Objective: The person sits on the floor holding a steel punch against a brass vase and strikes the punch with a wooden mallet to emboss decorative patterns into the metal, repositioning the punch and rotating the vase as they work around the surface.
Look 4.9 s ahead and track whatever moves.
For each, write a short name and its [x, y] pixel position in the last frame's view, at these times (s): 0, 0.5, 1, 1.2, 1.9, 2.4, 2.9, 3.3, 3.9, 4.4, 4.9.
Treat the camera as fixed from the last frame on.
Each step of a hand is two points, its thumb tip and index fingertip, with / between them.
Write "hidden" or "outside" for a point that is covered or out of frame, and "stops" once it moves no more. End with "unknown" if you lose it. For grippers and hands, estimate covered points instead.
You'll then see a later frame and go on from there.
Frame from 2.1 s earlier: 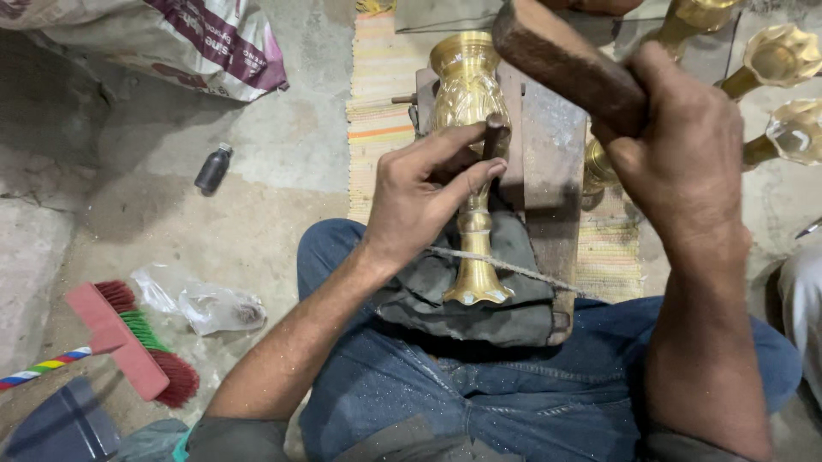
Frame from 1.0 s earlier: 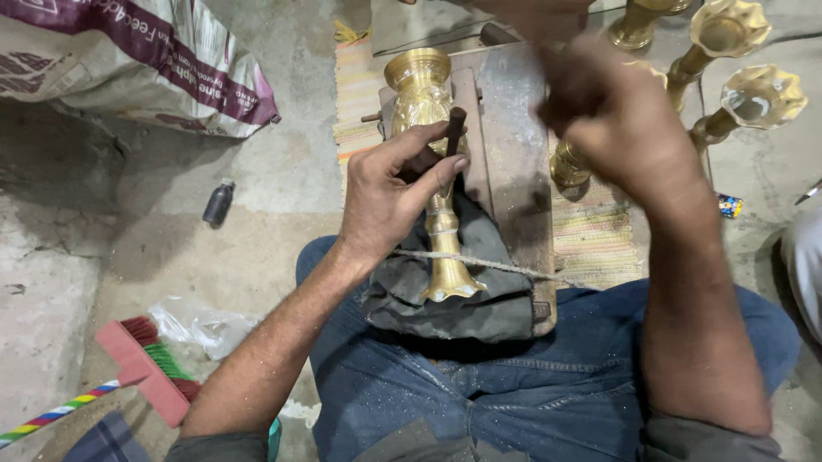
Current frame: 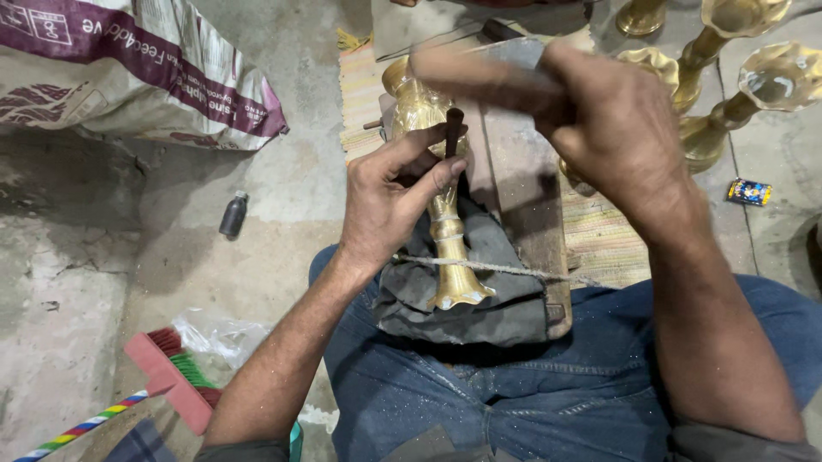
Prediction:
wooden mallet: [533, 90] [554, 59] [523, 91] [521, 103] [532, 99] [551, 74] [520, 105] [516, 107] [514, 105] [525, 89] [510, 95]
steel punch: [452, 139] [450, 138] [449, 138] [448, 143] [445, 145] [447, 144] [443, 149] [441, 149] [434, 150] [397, 143] [407, 146]
left hand: [456, 168]/[451, 132] [455, 169]/[448, 132] [452, 170]/[446, 133] [451, 170]/[447, 129] [449, 171]/[446, 131] [447, 172]/[445, 131] [444, 175]/[443, 131] [439, 176]/[440, 135] [432, 176]/[437, 131] [402, 165]/[401, 132] [408, 172]/[405, 134]
right hand: [547, 106]/[559, 88] [524, 107]/[543, 72] [537, 117]/[536, 90] [537, 116]/[536, 97] [541, 102]/[553, 87] [512, 100]/[529, 52] [531, 108]/[542, 101] [526, 102]/[540, 101] [531, 115]/[541, 96] [517, 93]/[529, 77] [529, 111]/[531, 85]

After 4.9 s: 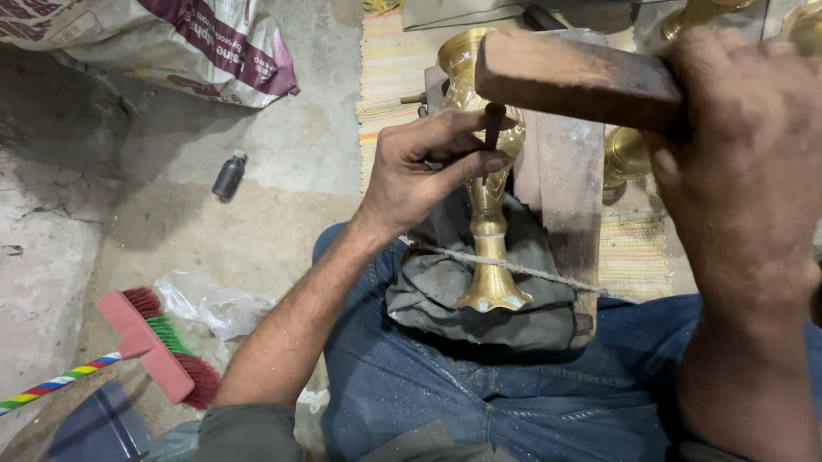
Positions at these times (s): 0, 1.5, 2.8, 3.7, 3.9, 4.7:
wooden mallet: [636, 92] [650, 103] [654, 86] [499, 76] [526, 86] [666, 80]
steel punch: [492, 133] [503, 136] [498, 135] [360, 220] [389, 177] [503, 146]
embossed brass vase: [484, 180] [484, 180] [484, 180] [466, 165] [474, 168] [495, 181]
left hand: [486, 163]/[493, 120] [501, 163]/[506, 121] [489, 158]/[504, 121] [364, 221]/[359, 191] [401, 183]/[393, 155] [511, 169]/[499, 128]
right hand: [649, 114]/[674, 85] [652, 117]/[674, 74] [640, 116]/[664, 96] [458, 140]/[476, 18] [484, 143]/[509, 30] [676, 69]/[687, 46]

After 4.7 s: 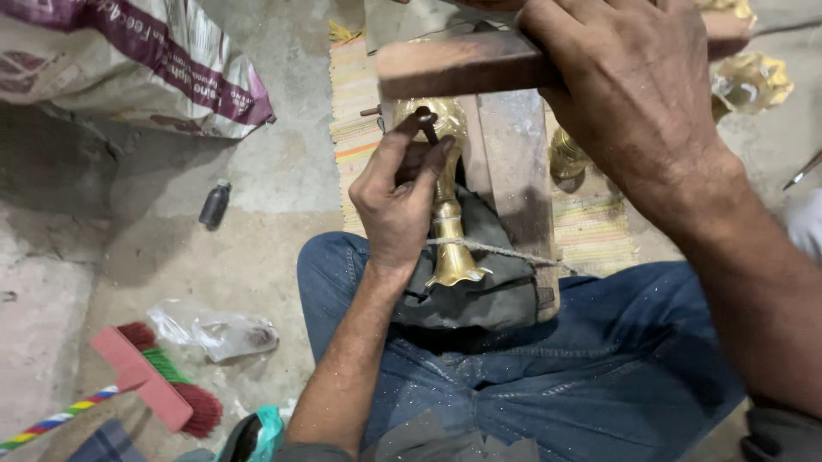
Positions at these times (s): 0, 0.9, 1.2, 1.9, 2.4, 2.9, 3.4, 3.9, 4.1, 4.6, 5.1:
wooden mallet: [533, 59] [544, 69] [549, 72] [537, 58] [529, 48] [539, 71] [527, 67] [515, 63] [515, 45] [518, 72] [511, 55]
steel punch: [429, 131] [434, 135] [436, 137] [432, 127] [432, 125] [433, 131] [430, 125] [430, 125] [429, 124] [428, 131] [397, 146]
left hand: [440, 151]/[423, 115] [446, 150]/[424, 114] [445, 150]/[426, 114] [447, 149]/[424, 114] [443, 148]/[423, 112] [444, 149]/[426, 114] [443, 149]/[426, 111] [442, 150]/[425, 111] [442, 151]/[424, 111] [440, 153]/[429, 119] [413, 165]/[391, 129]
right hand: [539, 50]/[539, 31] [559, 60]/[571, 25] [566, 62]/[581, 30] unknown

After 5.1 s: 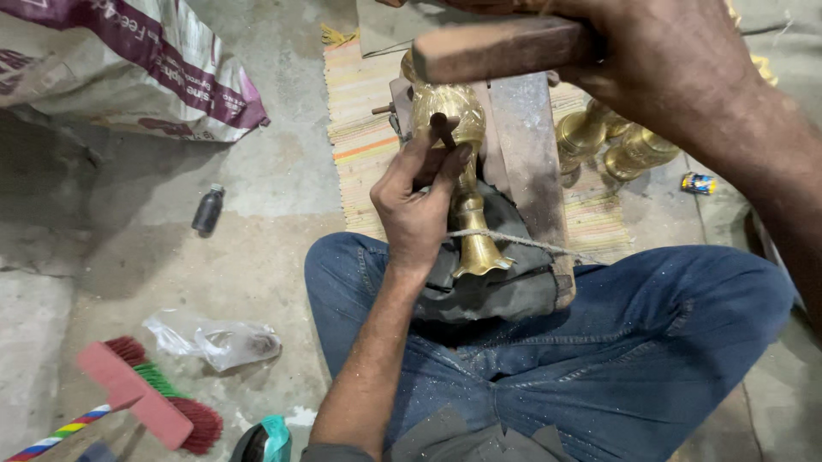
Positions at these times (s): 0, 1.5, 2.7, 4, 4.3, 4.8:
wooden mallet: [565, 42] [527, 49] [545, 22] [510, 75] [581, 48] [633, 27]
steel punch: [446, 133] [432, 129] [437, 123] [465, 119] [506, 106] [515, 107]
left hand: [461, 152]/[441, 116] [450, 146]/[429, 111] [452, 149]/[437, 117] [478, 143]/[458, 105] [519, 130]/[504, 93] [520, 129]/[513, 90]
right hand: [560, 65]/[551, 18] [535, 58]/[534, 25] [543, 64]/[557, 37] [482, 114]/[490, 35] [576, 74]/[587, 26] [609, 50]/[632, 9]

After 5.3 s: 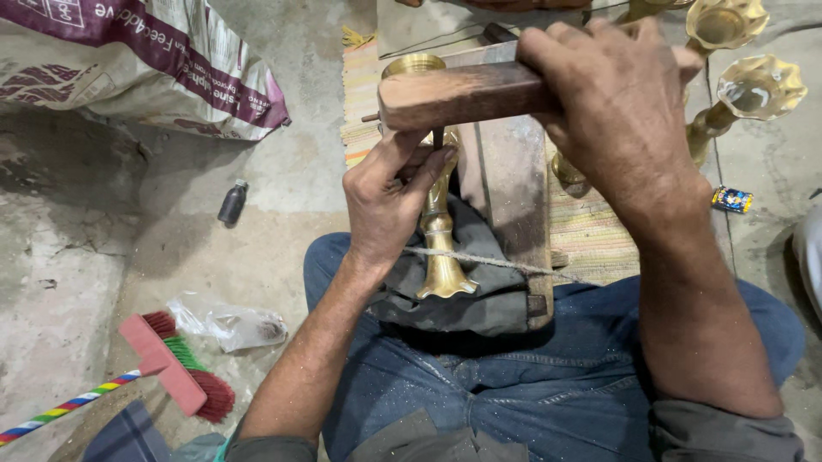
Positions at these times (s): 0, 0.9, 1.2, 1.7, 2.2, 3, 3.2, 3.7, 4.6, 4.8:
wooden mallet: [527, 87] [529, 74] [526, 81] [523, 62] [533, 49] [523, 86] [537, 54] [523, 83] [505, 78] [499, 94]
steel punch: [438, 139] [435, 128] [434, 130] [433, 128] [432, 126] [433, 134] [431, 126] [431, 132] [398, 156] [402, 162]
left hand: [444, 155]/[429, 121] [441, 153]/[427, 114] [442, 153]/[429, 110] [444, 154]/[430, 114] [439, 154]/[424, 114] [439, 155]/[425, 119] [438, 151]/[425, 115] [437, 156]/[424, 119] [415, 173]/[388, 143] [415, 172]/[390, 145]
right hand: [526, 96]/[540, 60] [524, 94]/[542, 53] [526, 86]/[539, 54] [531, 87]/[538, 50] [521, 81]/[532, 43] [529, 82]/[538, 61] [525, 87]/[534, 58] [533, 86]/[543, 64] [501, 96]/[513, 84] [507, 95]/[516, 83]

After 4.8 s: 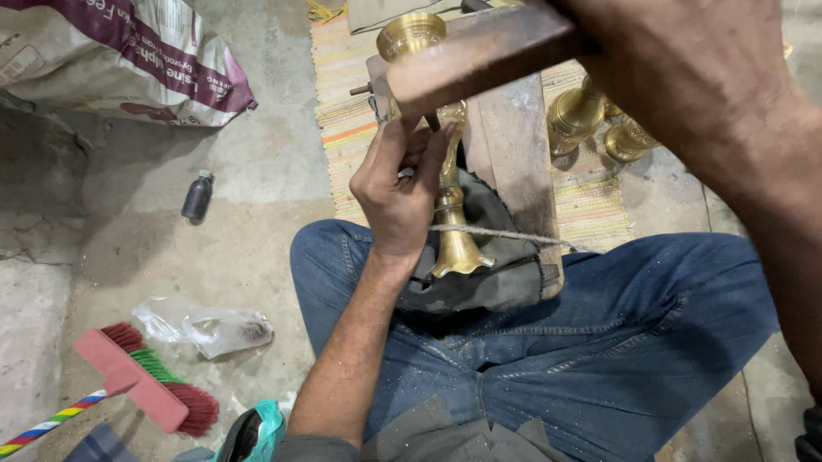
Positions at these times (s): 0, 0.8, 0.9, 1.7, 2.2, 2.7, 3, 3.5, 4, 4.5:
wooden mallet: [552, 35] [557, 29] [556, 29] [552, 25] [549, 23] [548, 26] [582, 21] [578, 22] [566, 22] [542, 43]
steel punch: [433, 122] [431, 109] stops
right hand: [561, 35]/[574, 20] [569, 44]/[579, 39] [574, 44]/[579, 37] [574, 35]/[587, 35] [566, 38]/[582, 34] [550, 29]/[566, 31] [569, 43]/[578, 45] [554, 46]/[559, 47] [558, 45]/[573, 50] [550, 53]/[556, 45]

